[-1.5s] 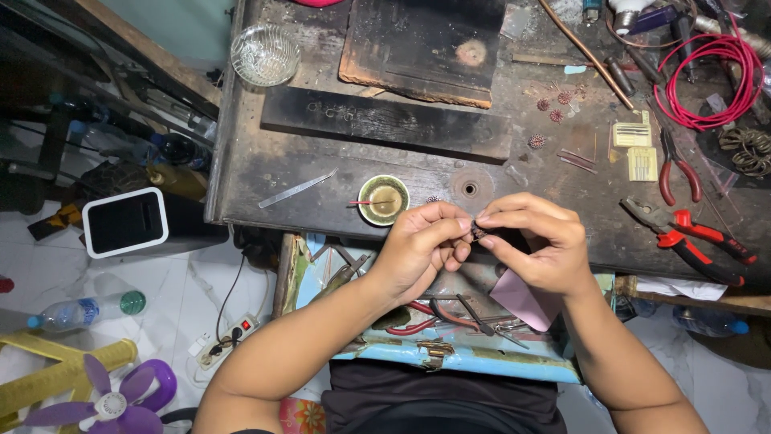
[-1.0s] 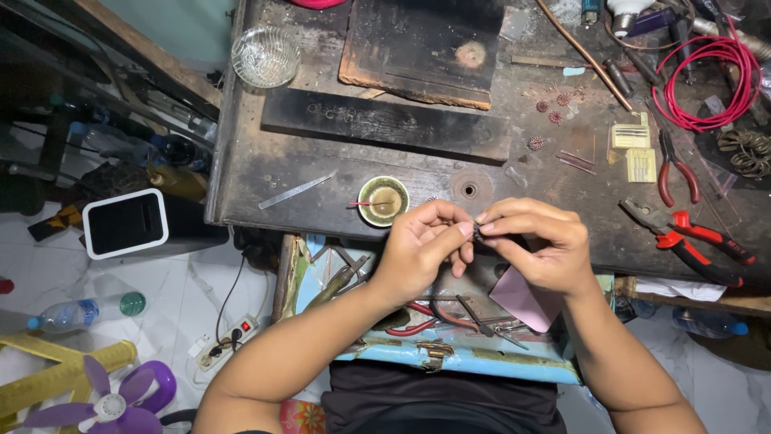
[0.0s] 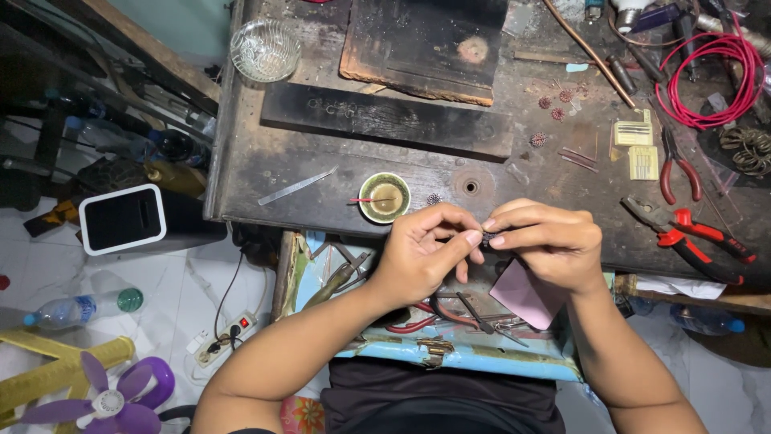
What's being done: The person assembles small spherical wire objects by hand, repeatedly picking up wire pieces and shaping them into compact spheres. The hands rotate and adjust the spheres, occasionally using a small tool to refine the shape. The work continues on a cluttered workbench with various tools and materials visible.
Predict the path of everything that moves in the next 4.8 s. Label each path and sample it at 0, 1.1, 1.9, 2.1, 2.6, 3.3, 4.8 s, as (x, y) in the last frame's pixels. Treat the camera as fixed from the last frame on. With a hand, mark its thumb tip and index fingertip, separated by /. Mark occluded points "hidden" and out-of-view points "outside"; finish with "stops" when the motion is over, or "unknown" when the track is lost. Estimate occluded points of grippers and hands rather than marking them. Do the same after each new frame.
left hand: (476, 232)/(479, 225) (479, 237)/(480, 227) (484, 244)/(485, 244) (482, 242)/(483, 244) (476, 240)/(479, 233) stops
right hand: (498, 233)/(496, 248) (497, 230)/(498, 226) (499, 239)/(506, 248) (498, 239)/(505, 250) (495, 240)/(501, 236) (496, 243)/(501, 250) (495, 239)/(498, 233)

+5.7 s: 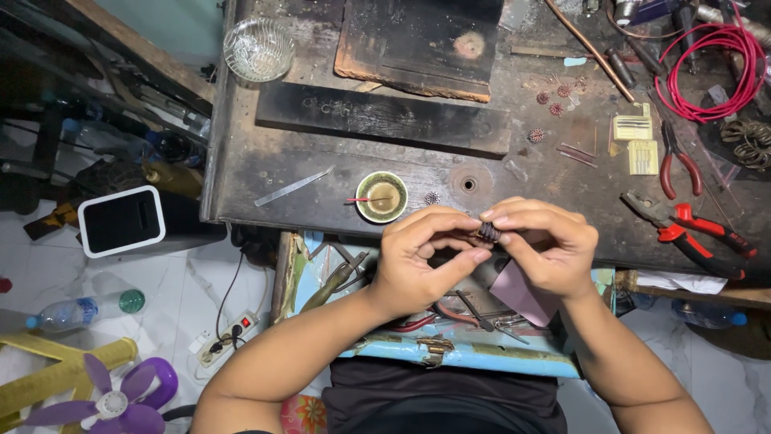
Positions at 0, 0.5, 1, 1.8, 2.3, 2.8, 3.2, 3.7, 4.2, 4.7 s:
small dark coiled-wire sphere: (489, 233) (483, 229) (483, 231) (480, 226) (481, 210) stops
red-handled long-nose pliers: (479, 319) (479, 319) (479, 319) (479, 319) (479, 319) (479, 319) (485, 322) (475, 281) (488, 242) (488, 264)
short thin copper wire pin: hidden hidden hidden hidden hidden (476, 228) (505, 202) (523, 206) (513, 226) hidden
left hand: (484, 250)/(477, 226) (477, 231)/(474, 224) (477, 232)/(472, 225) (473, 230)/(476, 228) (466, 224)/(469, 220) (472, 230)/(475, 228) (458, 325)/(471, 300) (483, 264)/(502, 276) (480, 244)/(493, 237) (475, 257)/(475, 266)
right hand: (495, 231)/(496, 225) (490, 230)/(492, 223) (488, 234)/(491, 226) (485, 228)/(490, 218) (490, 214)/(487, 203) (482, 230)/(482, 237) (509, 197)/(508, 195) (520, 217)/(525, 217) (501, 243)/(528, 233) (489, 271)/(480, 245)

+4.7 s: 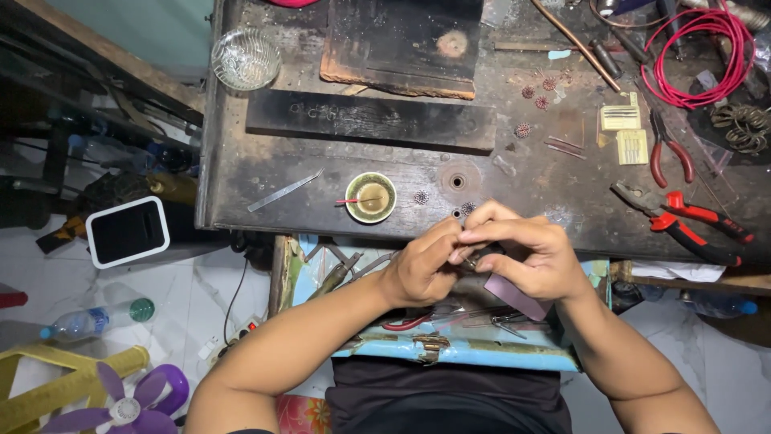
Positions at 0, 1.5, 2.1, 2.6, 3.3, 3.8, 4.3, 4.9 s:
left hand: (461, 252)/(462, 261) (457, 256)/(464, 254) (463, 272)/(469, 260) (468, 276)/(474, 260) (466, 270)/(468, 239) (466, 270)/(466, 246) (464, 267)/(467, 253) (478, 262)/(467, 245)
right hand: (471, 265)/(462, 240) (472, 264)/(455, 247) (473, 273)/(454, 260) (472, 277)/(454, 266) (465, 265)/(460, 246) (470, 268)/(453, 254) (473, 276)/(458, 263) (469, 268)/(451, 247)

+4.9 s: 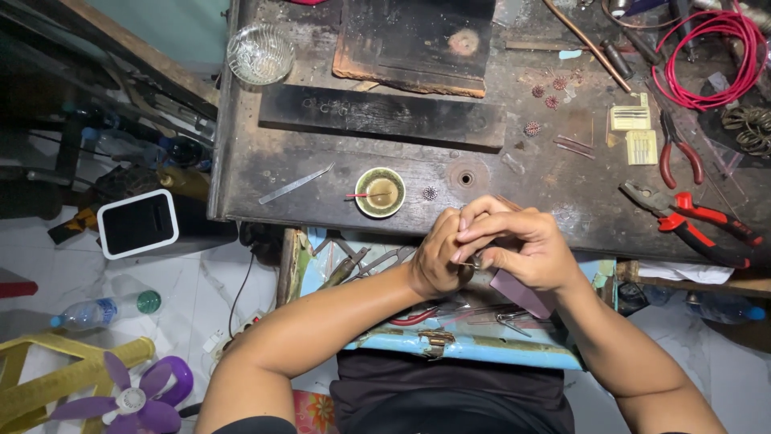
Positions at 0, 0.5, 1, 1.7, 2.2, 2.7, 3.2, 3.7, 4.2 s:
red-handled long-nose pliers: (472, 262) (473, 283) (473, 302) stops
short thin copper wire pin: (465, 264) (521, 218) (477, 216) (462, 204) hidden hidden hidden hidden hidden
left hand: (484, 257)/(473, 241) (488, 277)/(510, 263) (465, 217)/(470, 205) (448, 196)/(454, 196) (455, 203)/(456, 217) (456, 204)/(455, 221) (454, 206)/(455, 218) (458, 209)/(460, 213) (454, 213)/(459, 212)
right hand: (476, 262)/(459, 241) (531, 225)/(518, 205) (481, 217)/(476, 201) (476, 203)/(469, 185) (477, 212)/(476, 194) (471, 214)/(471, 199) (470, 215)/(470, 202) (466, 221)/(467, 208) (471, 224)/(478, 211)

